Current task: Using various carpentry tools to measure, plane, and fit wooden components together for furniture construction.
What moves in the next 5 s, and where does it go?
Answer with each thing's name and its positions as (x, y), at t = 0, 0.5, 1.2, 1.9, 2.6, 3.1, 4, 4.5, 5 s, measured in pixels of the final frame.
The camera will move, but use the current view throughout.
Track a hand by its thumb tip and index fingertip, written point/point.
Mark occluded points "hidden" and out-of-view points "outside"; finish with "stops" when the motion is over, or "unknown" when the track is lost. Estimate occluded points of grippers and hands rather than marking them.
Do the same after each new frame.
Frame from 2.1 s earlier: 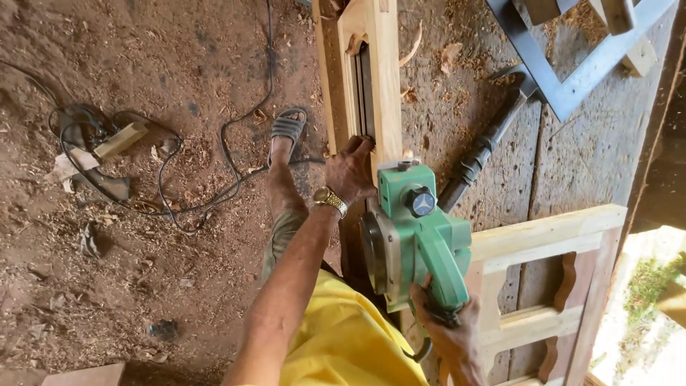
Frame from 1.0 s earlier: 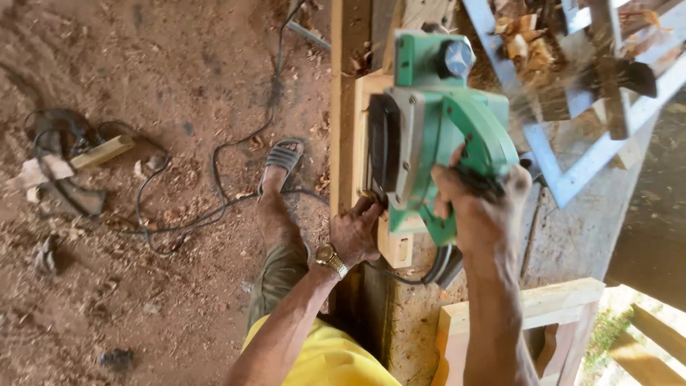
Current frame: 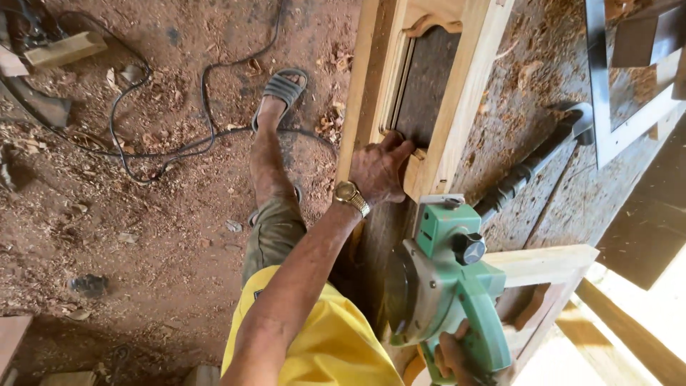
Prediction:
green electric planer: (445, 284) (453, 234) (541, 59) (437, 256) (463, 205) (500, 139) (540, 280) (517, 338) (536, 383)
small wooden cabinet door frame: (434, 86) (433, 79) (422, 89) (421, 74) (421, 58) (421, 48) (488, 116) (552, 195) (545, 188)
left hand: (394, 189)/(409, 147) (391, 155)/(406, 146) (407, 176)/(415, 141) (403, 175)/(400, 147) (396, 160)/(396, 145) (405, 171)/(404, 154) (481, 231)/(497, 179) (550, 265)/(583, 203) (543, 262)/(568, 202)
right hand: (445, 346)/(462, 337) (443, 287)/(458, 282) (538, 82)/(552, 83) (424, 317)/(435, 311) (444, 264)/(458, 259) (484, 180)/(497, 179) (517, 330)/(535, 308) outside/(523, 363) outside

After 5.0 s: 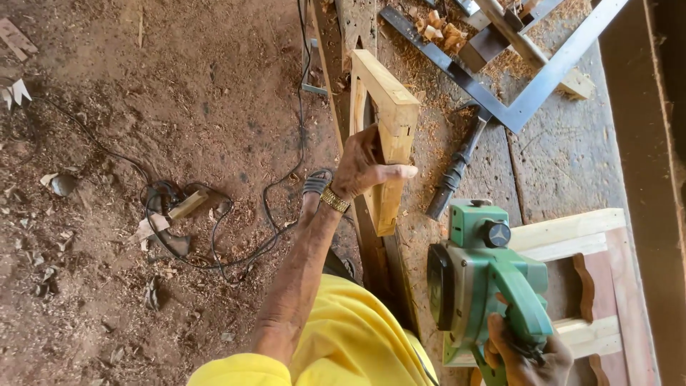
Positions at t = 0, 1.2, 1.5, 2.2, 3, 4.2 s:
green electric planer: (488, 284) (427, 253) (417, 244) (401, 196) (369, 46) (400, 197)
small wooden cabinet door frame: (381, 134) (372, 120) (369, 111) (362, 106) (368, 138) (363, 122)
left hand: (411, 176)/(406, 138) (391, 202)/(376, 163) (383, 183)/(371, 167) (373, 189)/(369, 172) (378, 206)/(372, 174) (381, 207)/(370, 176)
right hand: (494, 327)/(500, 303) (454, 286)/(437, 280) (409, 289)/(418, 278) (394, 234)/(402, 224) (364, 69)/(371, 59) (392, 232)/(399, 224)

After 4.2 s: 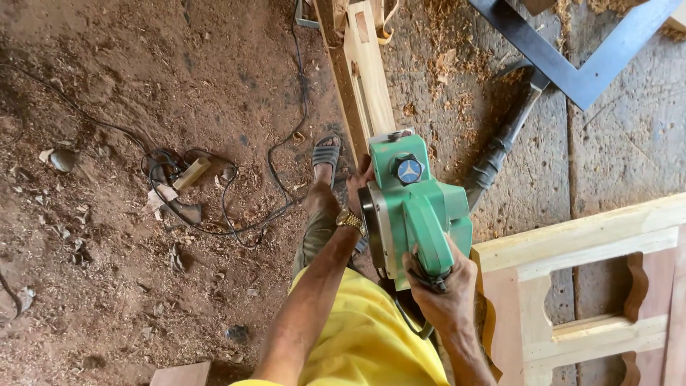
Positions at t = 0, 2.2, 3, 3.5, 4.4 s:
green electric planer: (416, 214) (665, 170) stops
small wooden cabinet door frame: (370, 96) (393, 126) stops
dark wooden hand plane: outside outside (501, 156) (439, 299) (408, 224)
curled wood shaving: hidden hidden (612, 97) (202, 357) hidden
left hand: (395, 187)/(381, 152) (243, 253)/(254, 253) (325, 331)/(282, 281) (243, 361)/(180, 373) (438, 298)/(399, 254)
right hand: (405, 263)/(415, 254) outside (542, 197)/(569, 175) (484, 349)/(474, 344) (432, 262)/(436, 234)

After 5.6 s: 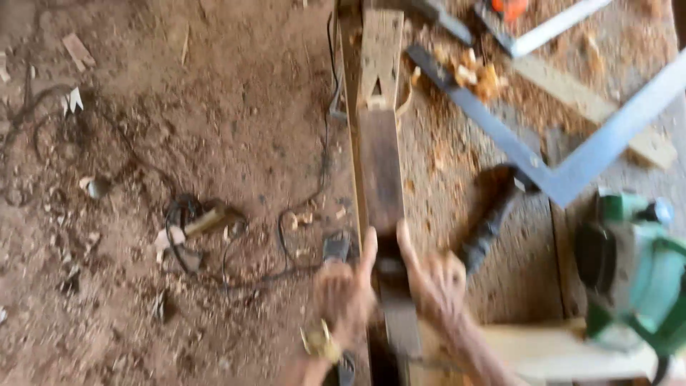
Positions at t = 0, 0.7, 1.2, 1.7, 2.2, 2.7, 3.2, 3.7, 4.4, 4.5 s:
dark wooden hand plane: (386, 225) (393, 290) (359, 17) (383, 215) (374, 121) (377, 167) (385, 175) (368, 95) (364, 20) (361, 36)
left hand: (358, 276)/(372, 229) (373, 333)/(374, 300) (351, 31)/(333, 70) (369, 246)/(373, 213) (351, 132)/(354, 105) (359, 180)/(360, 149) (361, 205)/(365, 170) (372, 137)/(353, 93) (346, 16)/(354, 17) (355, 68)/(342, 40)
right hand: (420, 260)/(403, 224) (416, 337)/(413, 287) (394, 48)/(381, 12) (413, 256)/(404, 231) (391, 127)/(399, 112) (388, 167)/(390, 137) (405, 213)/(400, 170) (380, 113)/(388, 78) (387, 36)/(377, 6) (392, 58)/(374, 27)

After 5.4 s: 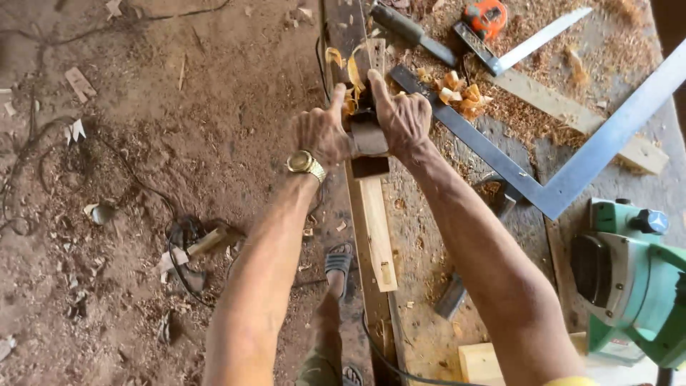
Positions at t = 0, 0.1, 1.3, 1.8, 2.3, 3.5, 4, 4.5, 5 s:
small wooden cabinet door frame: (376, 225) (376, 225) (376, 225) (376, 225) hidden (368, 197) (319, 241) outside outside
dark wooden hand plane: (359, 91) (356, 101) (367, 175) (359, 135) (361, 215) (468, 172) (469, 141) stops
left hand: (356, 109)/(337, 79) (365, 131)/(338, 97) (348, 175)/(347, 150) (347, 156)/(336, 120) (353, 252)/(348, 221) (390, 236)/(368, 241) (359, 329)/(330, 272) outside outside
right hand: (378, 96)/(378, 68) (385, 113)/(374, 83) (385, 169)/(374, 151) (373, 170)/(372, 143) (393, 248)/(374, 213) (484, 201)/(492, 169) (443, 241)/(440, 230) outside outside

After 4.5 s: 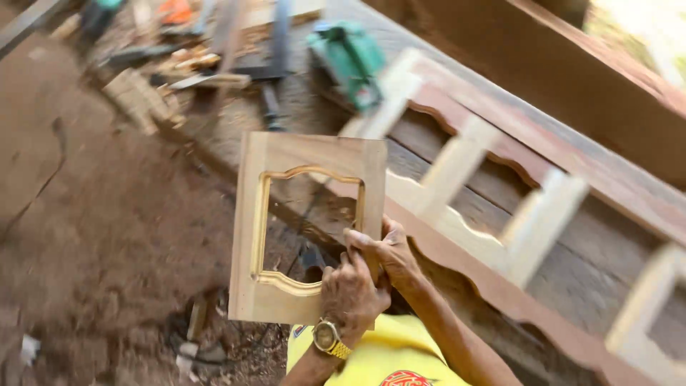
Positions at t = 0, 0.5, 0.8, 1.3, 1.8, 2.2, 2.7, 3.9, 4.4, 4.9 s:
small wooden cabinet door frame: (309, 227) (449, 265) (507, 296) (572, 273) (571, 250) (563, 246) (577, 248) (562, 247) stops
small wooden cabinet door frame: (656, 316) (656, 316) (656, 316) (656, 316) (656, 316) (656, 316) (668, 309) outside outside outside
left hand: (387, 275)/(354, 249) (418, 256)/(420, 210) (488, 288)/(496, 252) (558, 275)/(552, 249) (570, 260)/(555, 231) (546, 250)/(538, 221) (619, 347)/(649, 298) (599, 348)/(635, 310) (595, 344)/(636, 304) (600, 345)/(645, 304)
right hand: (353, 237)/(356, 228) (503, 293)/(524, 284) (519, 328)/(567, 341) (617, 322)/(653, 326) (641, 307)/(671, 301) (630, 290)/(660, 299) (643, 291)/(650, 286) (675, 307)/outside (639, 304)/(648, 297) (663, 303)/(663, 298)

